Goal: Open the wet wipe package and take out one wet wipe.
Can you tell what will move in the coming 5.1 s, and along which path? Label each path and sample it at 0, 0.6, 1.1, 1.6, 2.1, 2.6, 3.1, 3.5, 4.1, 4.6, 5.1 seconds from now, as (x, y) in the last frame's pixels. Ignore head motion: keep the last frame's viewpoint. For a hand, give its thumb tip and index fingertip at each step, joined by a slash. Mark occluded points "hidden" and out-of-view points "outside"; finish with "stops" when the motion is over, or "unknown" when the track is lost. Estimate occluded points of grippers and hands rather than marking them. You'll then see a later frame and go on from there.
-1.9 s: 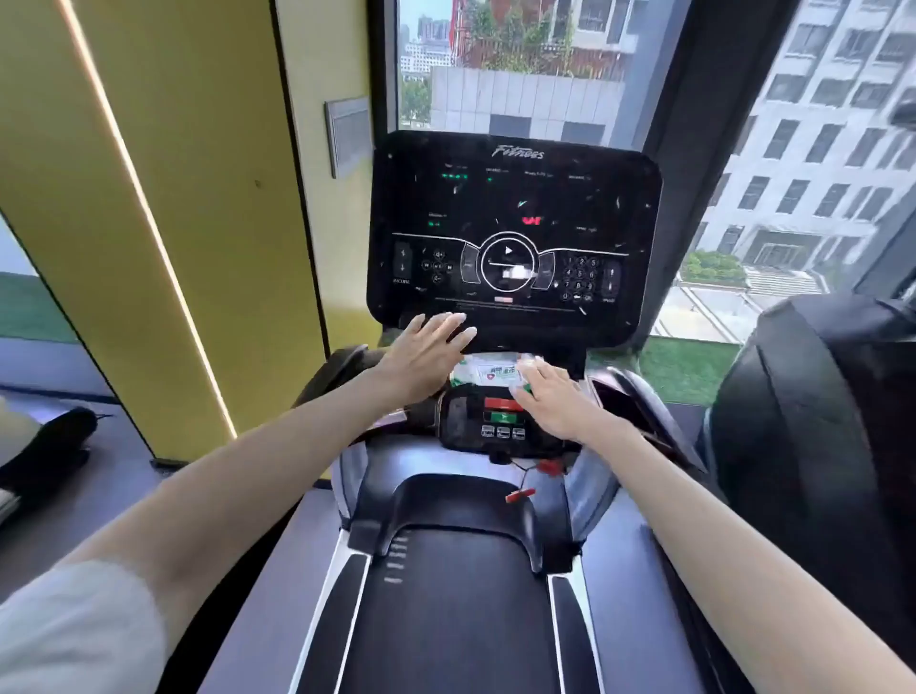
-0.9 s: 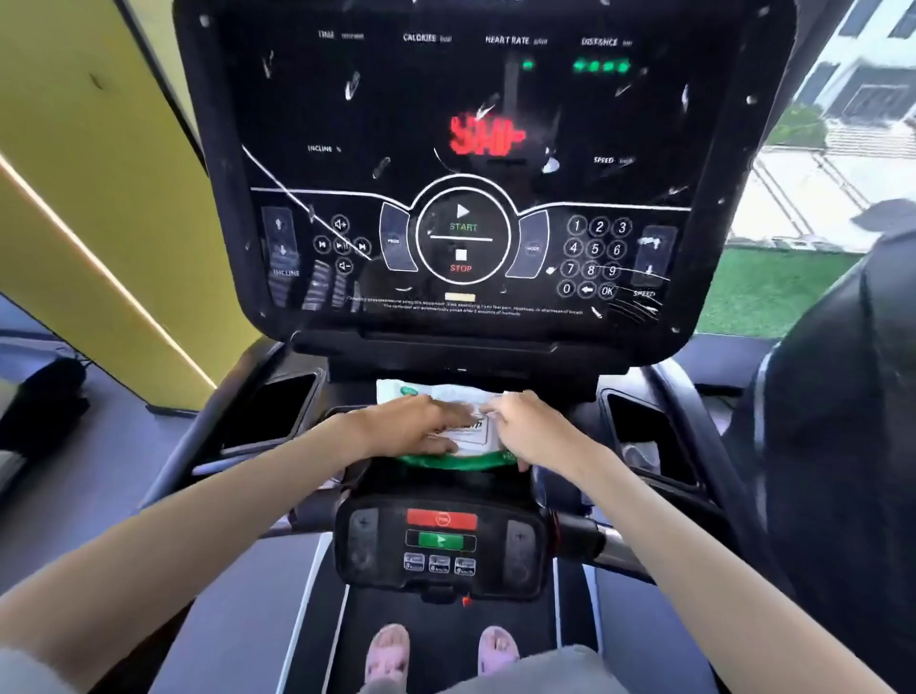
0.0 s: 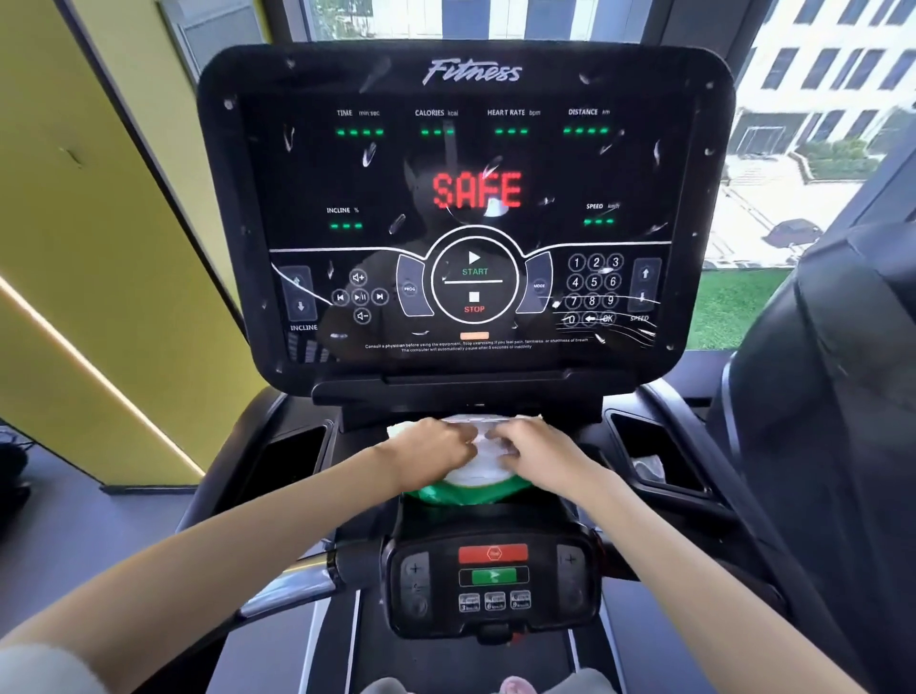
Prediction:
white wet wipe: hidden hidden hidden hidden hidden hidden hidden (490, 425) (471, 435) (468, 434) (460, 421)
left hand: (440, 446)/(456, 451) (460, 451)/(460, 453) (449, 446)/(455, 448) (460, 444)/(477, 434) (473, 440)/(469, 433) (453, 445)/(459, 448) (478, 431)/(479, 436) (467, 432)/(485, 419) (460, 419)/(465, 420) (471, 424)/(486, 406) (454, 403)/(461, 380)
right hand: (506, 457)/(486, 436) (502, 455)/(485, 433) (503, 453)/(486, 432) (510, 455)/(499, 439) (507, 446)/(507, 436) (509, 426)/(506, 418) (503, 424)/(510, 424) (493, 446)/(495, 426) (480, 455)/(488, 436) (475, 470)/(485, 451) (473, 469)/(500, 449)

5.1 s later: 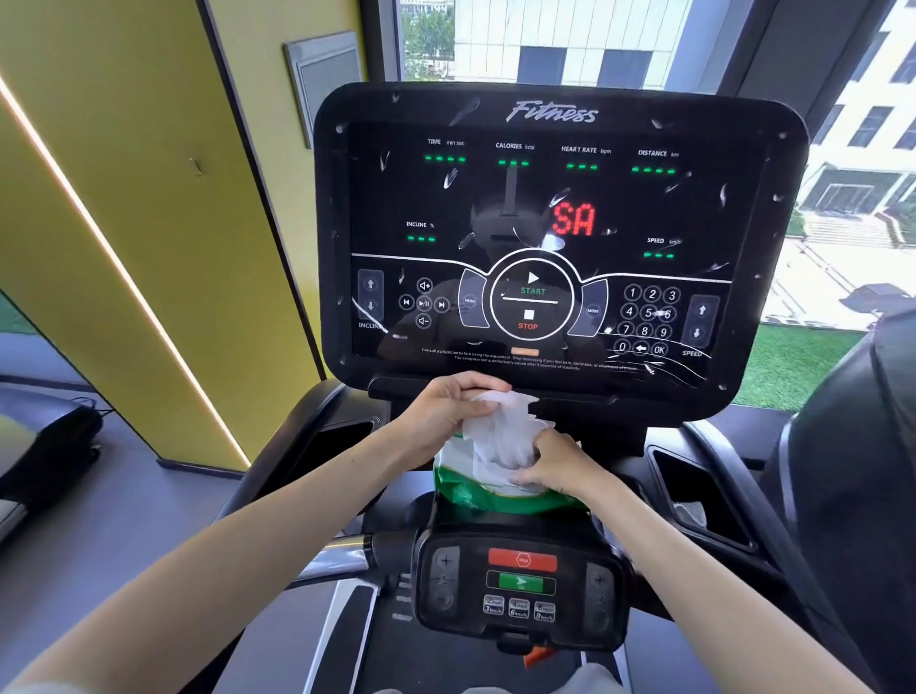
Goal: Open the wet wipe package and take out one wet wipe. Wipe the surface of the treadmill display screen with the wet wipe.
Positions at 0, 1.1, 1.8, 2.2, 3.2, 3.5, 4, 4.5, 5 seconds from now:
white wet wipe: (504, 428) hidden hidden (454, 403) (457, 329) (459, 303) (462, 290) (455, 282) (473, 304)
left hand: (500, 410)/(509, 389) (472, 457)/(496, 454) (479, 464)/(496, 465) (467, 363)/(504, 341) (438, 301)/(427, 249) (431, 274)/(432, 247) (414, 248)/(425, 241) (407, 243)/(411, 244) (473, 282)/(466, 282)
right hand: (509, 480)/(537, 465) (539, 451)/(525, 448) (509, 490)/(515, 456) (467, 381)/(464, 370) (491, 294)/(509, 248) (502, 290)/(523, 238) (512, 288)/(494, 254) (513, 254)/(488, 246) (475, 246)/(454, 247)

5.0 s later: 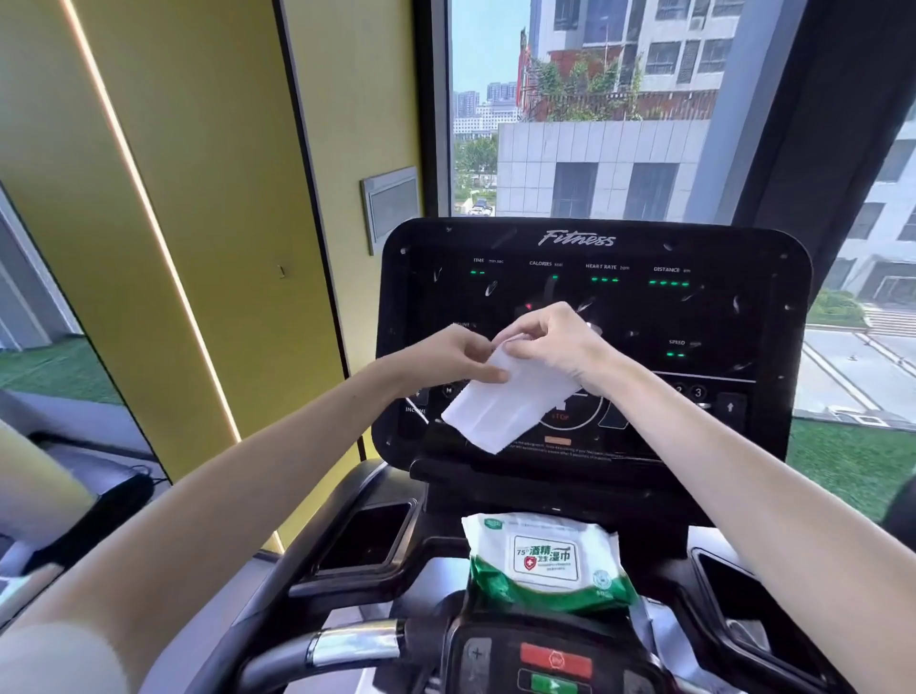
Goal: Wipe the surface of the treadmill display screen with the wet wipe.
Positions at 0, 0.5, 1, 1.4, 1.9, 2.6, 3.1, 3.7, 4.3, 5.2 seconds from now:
white wet wipe: (508, 396) (493, 379) (497, 383) (499, 383) (503, 377) (391, 326) (409, 269) (418, 282) (408, 301) (397, 284)
left hand: (509, 377)/(503, 376) (489, 351)/(499, 343) (461, 368)/(476, 376) (490, 361)/(491, 357) (497, 369)/(506, 356) (389, 321)/(387, 323) (390, 282)/(403, 269) (402, 281)/(415, 280) (393, 305)/(406, 303) (379, 285)/(393, 283)
right hand: (510, 347)/(493, 347) (528, 339)/(498, 360) (522, 374)/(517, 368) (541, 366)/(515, 368) (515, 368)/(502, 371) (450, 319)/(434, 305) (452, 354)/(434, 311) (453, 358)/(433, 310) (442, 339)/(430, 302) (443, 336)/(427, 301)

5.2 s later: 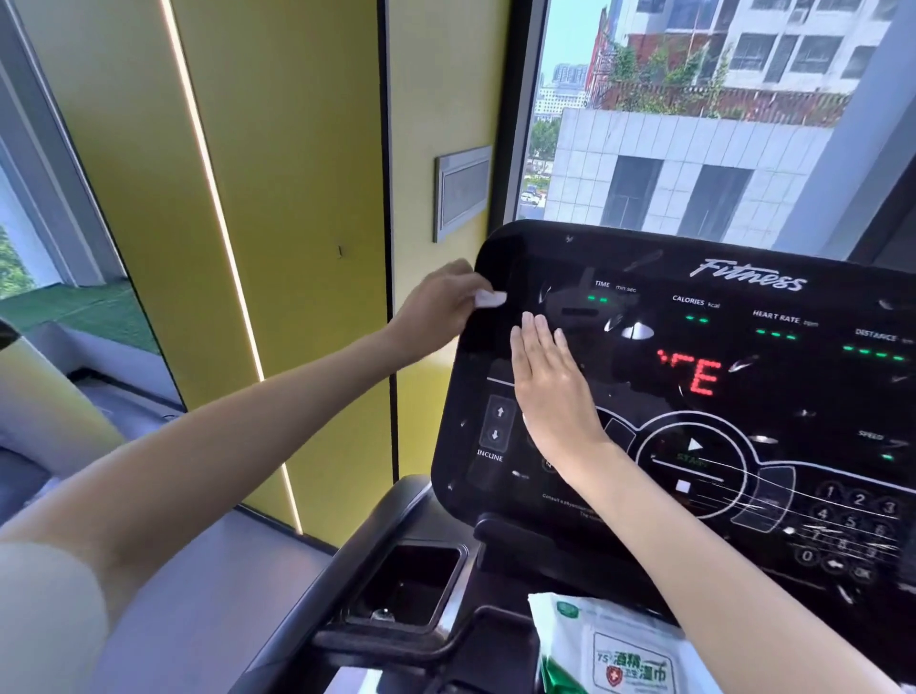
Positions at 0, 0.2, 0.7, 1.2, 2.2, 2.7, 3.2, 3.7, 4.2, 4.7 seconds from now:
white wet wipe: (490, 298) (482, 366) (479, 379) (479, 338) (461, 461) (461, 466) (455, 460) (436, 457) (478, 511) (462, 468)
left hand: (468, 297)/(484, 296) (463, 357)/(480, 360) (452, 372)/(479, 372) (455, 338)/(477, 335) (437, 455)/(460, 453) (430, 464)/(458, 457) (432, 466)/(454, 458) (417, 468)/(432, 455) (461, 515)/(474, 504) (439, 474)/(460, 462)
right hand: (542, 374)/(525, 325) (544, 378)/(526, 323) (559, 388)/(526, 322) (546, 457)/(527, 386) (548, 441)/(525, 383) (539, 496)/(515, 430) (502, 519)/(517, 462) (500, 521)/(514, 463) (502, 521)/(514, 462) (502, 506)/(517, 457)

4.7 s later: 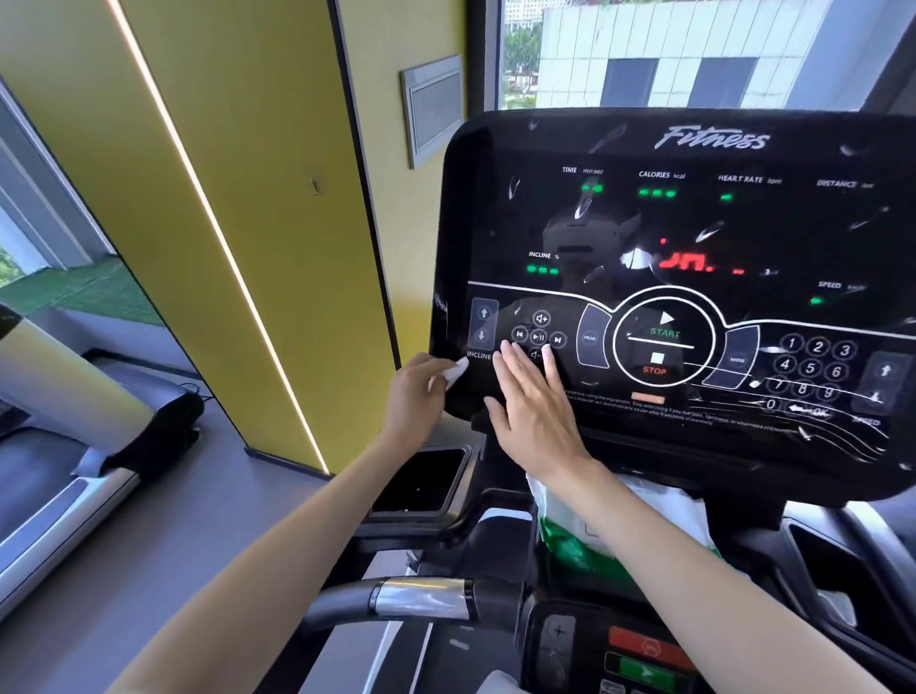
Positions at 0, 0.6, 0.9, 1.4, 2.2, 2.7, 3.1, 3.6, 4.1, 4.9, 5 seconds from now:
white wet wipe: (455, 371) (447, 125) (473, 99) (548, 104) (570, 101) (538, 85) (562, 83) (669, 95) (636, 76) (695, 73) (742, 92)
left hand: (434, 378)/(453, 366) (446, 126)/(462, 139) (471, 103)/(477, 133) (545, 104)/(545, 114) (573, 94)/(565, 118) (535, 102)/(537, 102) (555, 99)/(557, 99) (659, 108)/(656, 113) (631, 88)/(626, 98) (690, 83)/(687, 83) (720, 119)/(734, 102)
right hand: (493, 396)/(504, 352) (570, 222)/(573, 144) (565, 251)/(558, 182) (576, 243)/(557, 176) (663, 220)/(670, 119) (662, 230)/(658, 139) (666, 235)/(659, 145) (735, 245)/(730, 156) (759, 222)/(746, 123) (748, 231)/(734, 137) (758, 229)/(736, 131)

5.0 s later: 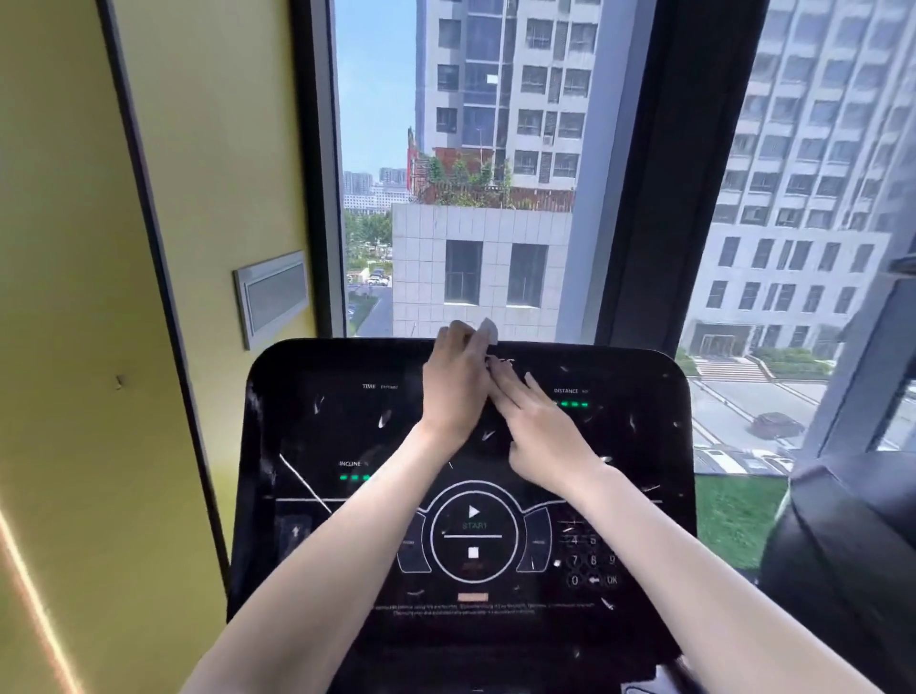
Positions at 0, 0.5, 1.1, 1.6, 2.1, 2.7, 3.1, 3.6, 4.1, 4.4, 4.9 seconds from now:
white wet wipe: (487, 332) (500, 321) (518, 330) (523, 330) (496, 332) (563, 335) (562, 333) (565, 330) (659, 350) (673, 345) (660, 328)
left hand: (476, 349)/(483, 338) (498, 331)/(498, 326) (516, 337)/(514, 334) (527, 336)/(516, 335) (496, 336)/(493, 344) (564, 343)/(555, 338) (561, 340)/(553, 335) (567, 339)/(558, 339) (655, 354)/(646, 355) (671, 349)/(658, 357) (665, 332)/(648, 335)
right hand: (522, 429)/(488, 359) (593, 424)/(567, 362) (590, 442)/(562, 381) (601, 441)/(572, 379) (632, 439)/(604, 374) (635, 442)/(602, 381) (636, 438)/(603, 377) (681, 433)/(655, 371) (681, 437)/(659, 371) (691, 434)/(677, 369) (719, 460)/(690, 396)

